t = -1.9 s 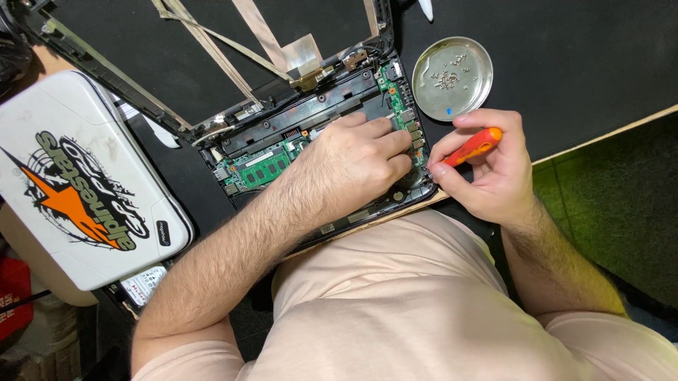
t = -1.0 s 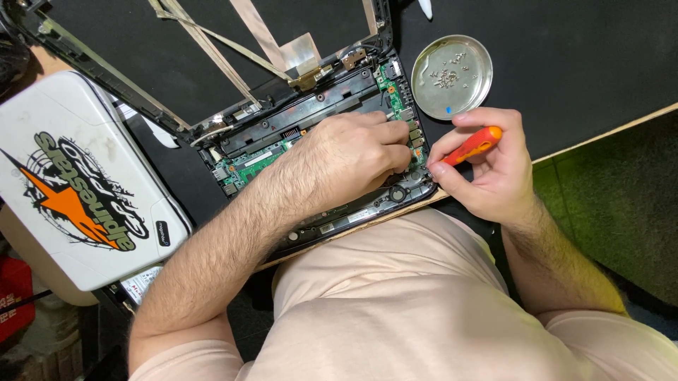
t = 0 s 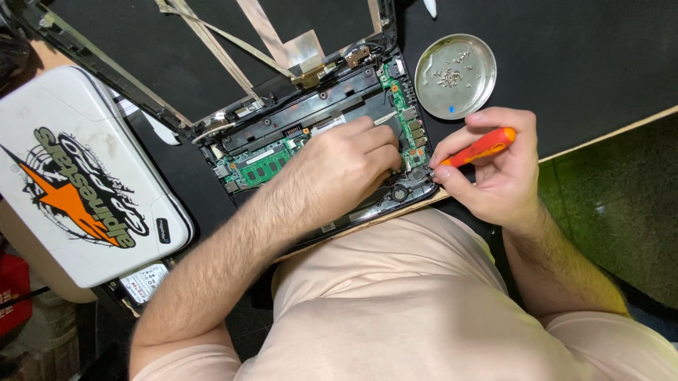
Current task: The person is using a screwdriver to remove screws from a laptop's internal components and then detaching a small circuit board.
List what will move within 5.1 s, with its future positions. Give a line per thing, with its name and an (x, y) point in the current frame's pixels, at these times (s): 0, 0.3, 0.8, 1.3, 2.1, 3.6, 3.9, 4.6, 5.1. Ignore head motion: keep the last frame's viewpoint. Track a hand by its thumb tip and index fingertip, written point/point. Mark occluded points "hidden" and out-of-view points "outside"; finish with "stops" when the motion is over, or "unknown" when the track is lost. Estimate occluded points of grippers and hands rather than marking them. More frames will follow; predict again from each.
red and orange screwdriver: (472, 151) (458, 159) (454, 164) (452, 163) (465, 164) (464, 171) (460, 169) (464, 165) (467, 173)
left hand: (392, 164)/(390, 163) (388, 175)/(383, 172) (390, 169)/(385, 174) (395, 166)/(387, 170) (404, 155)/(401, 165) (411, 159)/(398, 166) (411, 150)/(400, 160) (409, 163)/(407, 169) (417, 159)/(411, 158)
right hand: (437, 166)/(472, 120) (418, 166)/(459, 142) (414, 168)/(455, 154) (414, 166)/(450, 153) (426, 160)/(467, 149) (424, 172)/(467, 157) (423, 170)/(464, 155) (424, 166)/(467, 151) (422, 167)/(467, 160)

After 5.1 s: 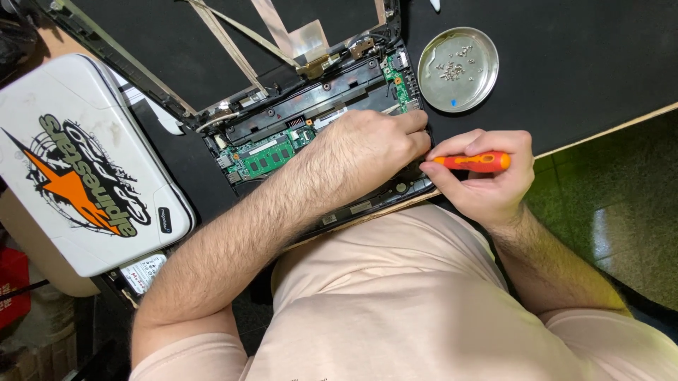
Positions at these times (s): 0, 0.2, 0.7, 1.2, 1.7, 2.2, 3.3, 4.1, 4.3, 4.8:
red and orange screwdriver: (467, 163) (465, 169) (456, 193) (445, 205) (443, 205) (443, 206) (467, 200) (447, 206) stops
left hand: (418, 150)/(412, 150) (414, 150)/(407, 153) (411, 151)/(406, 157) (412, 151)/(408, 155) (408, 144)/(411, 151) (404, 142)/(410, 148) (388, 142)/(386, 146) (401, 149)/(396, 155) (412, 139)/(405, 149) (418, 147)/(405, 157)
right hand: (423, 157)/(468, 150) (421, 161)/(467, 160) (411, 181)/(464, 194) (406, 187)/(450, 204) (407, 182)/(447, 204) (406, 184)/(447, 205) (426, 183)/(469, 203) (414, 181)/(434, 196) stops

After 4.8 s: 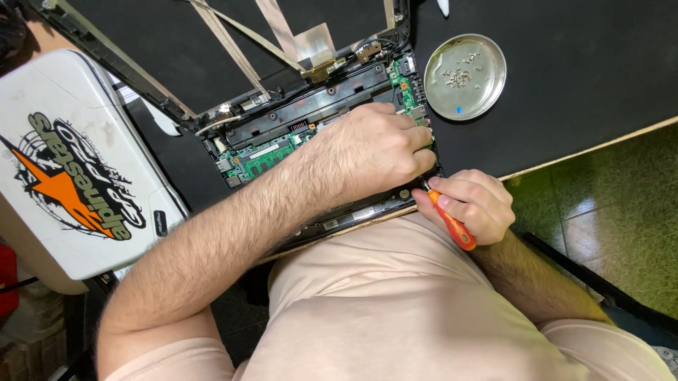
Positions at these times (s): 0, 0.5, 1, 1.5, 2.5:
red and orange screwdriver: (448, 217) (447, 215) (455, 213) (505, 181) (577, 62)
left hand: (423, 154)/(410, 164) (421, 158)/(409, 162) (420, 153)/(413, 161) (303, 236)/(305, 227) (302, 258)/(274, 256)
right hand: (415, 187)/(437, 201) (413, 190)/(434, 202) (418, 191)/(440, 202) (463, 185)/(520, 162) (567, 46)/outside

